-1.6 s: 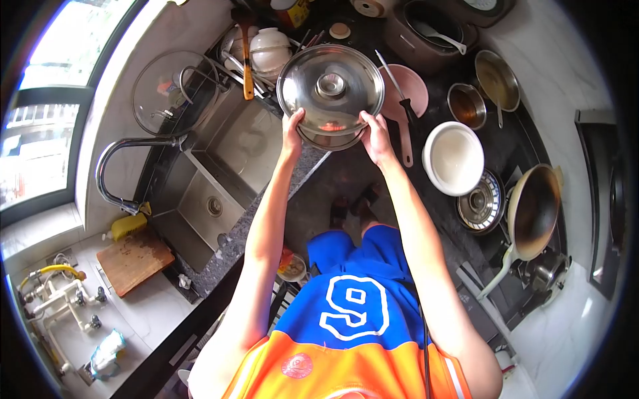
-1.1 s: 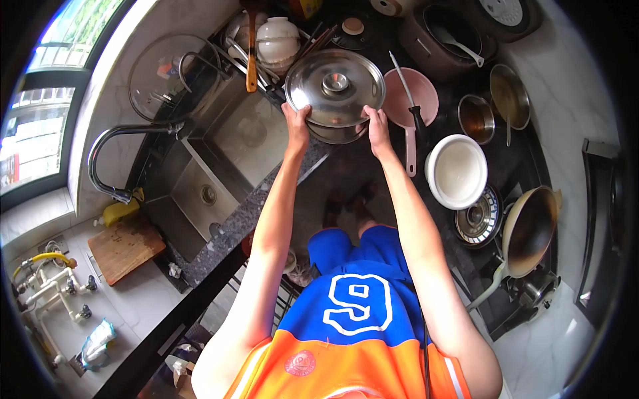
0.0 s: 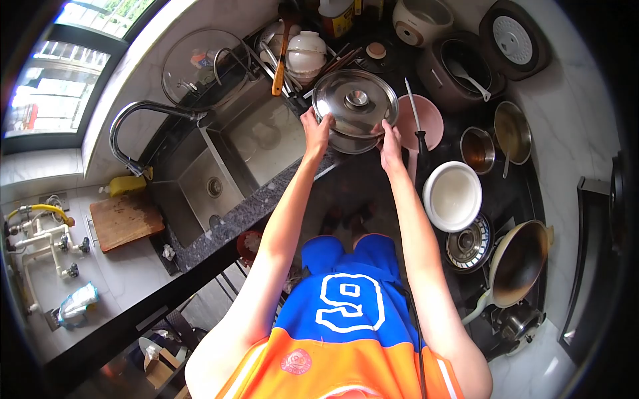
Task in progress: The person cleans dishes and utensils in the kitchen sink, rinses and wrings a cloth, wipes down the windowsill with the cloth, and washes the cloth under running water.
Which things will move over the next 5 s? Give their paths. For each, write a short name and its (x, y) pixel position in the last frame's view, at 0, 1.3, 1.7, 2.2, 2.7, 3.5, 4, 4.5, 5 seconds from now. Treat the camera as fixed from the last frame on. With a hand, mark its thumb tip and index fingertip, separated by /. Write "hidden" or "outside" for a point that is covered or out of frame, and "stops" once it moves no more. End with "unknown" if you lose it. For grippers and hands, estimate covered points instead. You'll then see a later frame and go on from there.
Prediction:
wooden grater: hidden outside outside outside outside (211, 79) (337, 130) (460, 183) (478, 202)
clear plastic bag: hidden outside outside outside outside (204, 68) (345, 123) (470, 199) (492, 225)
left hand: (330, 115)/(314, 107) (211, 164)/(198, 148) (178, 21)/(169, 8) outside outside (196, 74)/(195, 71) (330, 116)/(331, 106) (459, 191)/(466, 187) (477, 216)/(488, 213)
right hand: (385, 121)/(380, 124) (285, 148)/(284, 152) outside outside (208, 10)/outside (216, 103)/(226, 86) (326, 175)/(348, 169) (446, 220)/(462, 219) (457, 239)/(473, 240)

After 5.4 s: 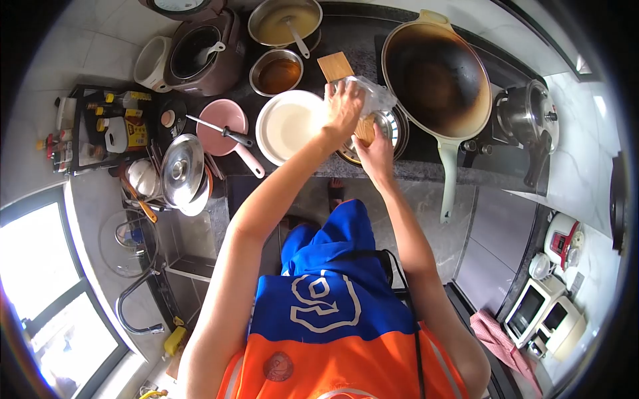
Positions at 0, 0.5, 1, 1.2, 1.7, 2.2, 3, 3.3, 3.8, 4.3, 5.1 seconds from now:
wooden grater: (349, 95) (349, 49) (344, 37) (344, 33) (344, 33) hidden hidden hidden hidden hidden hidden
clear plastic bag: (371, 95) (363, 47) (356, 52) (358, 49) (358, 49) (358, 49) hidden hidden hidden hidden hidden
small white cloth: (235, 354) (235, 354) (235, 354) (235, 354) (235, 354) (235, 354) (231, 353) (212, 329) (198, 260) (187, 300) (175, 318)
chrome faucet handle: (157, 264) (157, 264) (157, 264) (157, 264) (157, 264) (157, 264) (157, 271) (154, 278) (150, 275) (149, 280) (155, 275)
left hand: (354, 104)/(361, 92) (347, 53)/(352, 49) (341, 61)/(346, 50) (346, 63)/(347, 49) (306, 119)/(301, 90) (221, 305)/(213, 306) (231, 352)/(229, 355) (211, 335)/(212, 335) (192, 261)/(192, 260) (184, 307)/(183, 301) (170, 321)/(170, 319)
right hand: (354, 137)/(370, 125) (342, 75)/(357, 74) (331, 73)/(338, 76) (331, 84)/(339, 77) (311, 160)/(307, 148) (189, 271)/(184, 268) (162, 279)/(158, 276) (158, 280)/(154, 280) (162, 276)/(157, 277) (157, 287)/(154, 287) (163, 316)/(168, 317)

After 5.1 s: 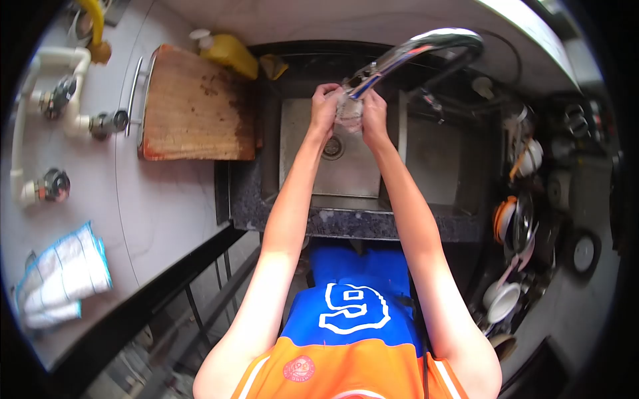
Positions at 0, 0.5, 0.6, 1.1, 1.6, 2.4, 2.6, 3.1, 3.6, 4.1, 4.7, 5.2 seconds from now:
small white cloth: (348, 112) (367, 146) (373, 154) (318, 137) (324, 141) (344, 159) (350, 150) (335, 152) (351, 156) (345, 159) (344, 169) (369, 161)
left hand: (332, 88)/(334, 88) (366, 121)/(371, 125) (371, 130)/(375, 133) (296, 109)/(305, 105) (279, 104)/(284, 100) (333, 139)/(331, 125) (332, 140)/(333, 122) (307, 124)/(311, 120) (362, 151)/(362, 143) (355, 139)/(356, 134) (340, 130)/(344, 149) (378, 162)/(377, 146)
right hand: (360, 88)/(351, 94) (432, 117)/(424, 118) (399, 138)/(389, 129) (358, 157)/(363, 143) (352, 154)/(348, 142) (358, 174)/(359, 154) (350, 168)/(350, 146) (355, 172)/(350, 167) (377, 144)/(362, 144) (342, 170)/(342, 173) (345, 183)/(351, 183) (367, 178)/(375, 162)

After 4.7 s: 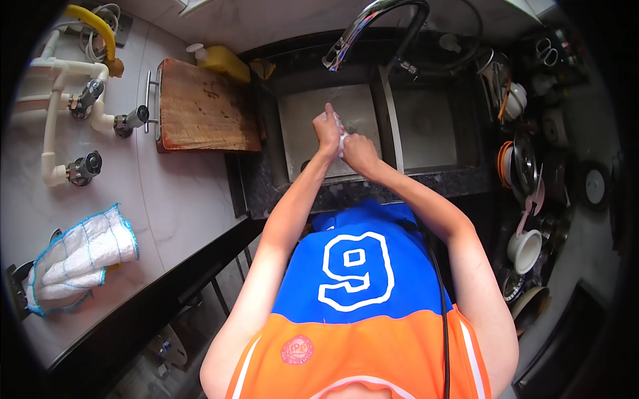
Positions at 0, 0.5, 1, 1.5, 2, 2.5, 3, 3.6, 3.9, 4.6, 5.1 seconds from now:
small white cloth: (340, 137) (358, 119) (422, 112) (427, 114) (406, 115) (421, 90) (544, 12) outside outside outside outside
left hand: (330, 103)/(337, 119) (365, 116)/(363, 107) (407, 115)/(410, 101) (407, 99)/(415, 93) (406, 85)/(403, 69) (437, 67)/(435, 49) (521, 3)/outside outside outside outside outside
right hand: (344, 149)/(350, 149) (359, 132)/(363, 119) (436, 99)/(428, 94) (442, 115)/(428, 113) (430, 113)/(405, 102) (429, 89)/(404, 73) unknown

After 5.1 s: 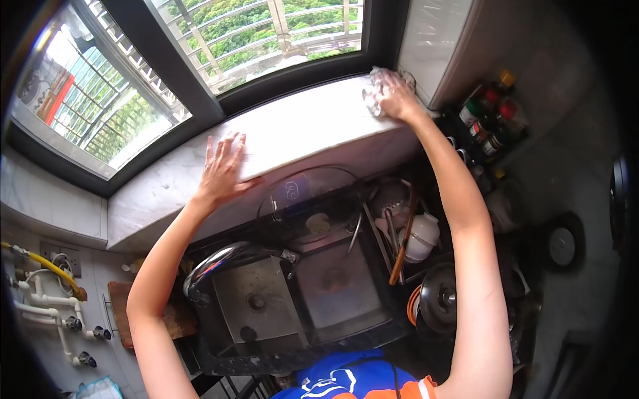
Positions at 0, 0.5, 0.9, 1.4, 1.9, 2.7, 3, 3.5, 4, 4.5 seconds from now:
small white cloth: (386, 90) (397, 102) (275, 132) (391, 95) (303, 123) (397, 102) (352, 116) (181, 177) (200, 166) (192, 161)
left hand: (263, 182)/(243, 134) (257, 181)/(243, 139) (262, 178)/(224, 126) (262, 180)/(239, 140) (261, 181)/(238, 141) (261, 177)/(236, 141) (259, 177)/(239, 142) (158, 202)/(151, 188) (151, 205)/(149, 196) (135, 212)/(131, 201)
right hand: (370, 90)/(376, 71) (383, 101)/(385, 83) (260, 142)/(260, 131) (373, 96)/(381, 72) (289, 150)/(284, 132) (385, 105)/(388, 83) (327, 130)/(329, 110) (170, 176)/(169, 168) (186, 166)/(192, 149) (182, 160)/(188, 147)

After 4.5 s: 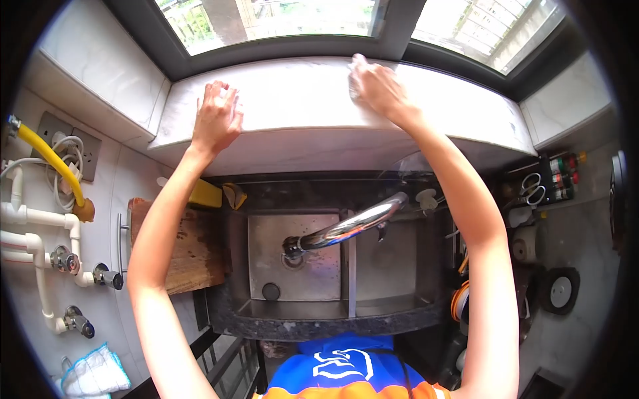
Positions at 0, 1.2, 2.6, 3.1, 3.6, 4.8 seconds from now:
small white cloth: (361, 82) (251, 104) (170, 99) (172, 102) (253, 72) (294, 105)
left hand: (238, 106)/(235, 91) (190, 116)/(190, 105) (107, 81)/(109, 74) (109, 82)/(113, 75) (115, 81)/(121, 75) (115, 86)/(125, 78)
right hand: (353, 73)/(359, 64) (244, 108)/(242, 89) (171, 105)/(169, 102) (174, 106)/(173, 101) (248, 73)/(254, 69) (301, 113)/(293, 98)

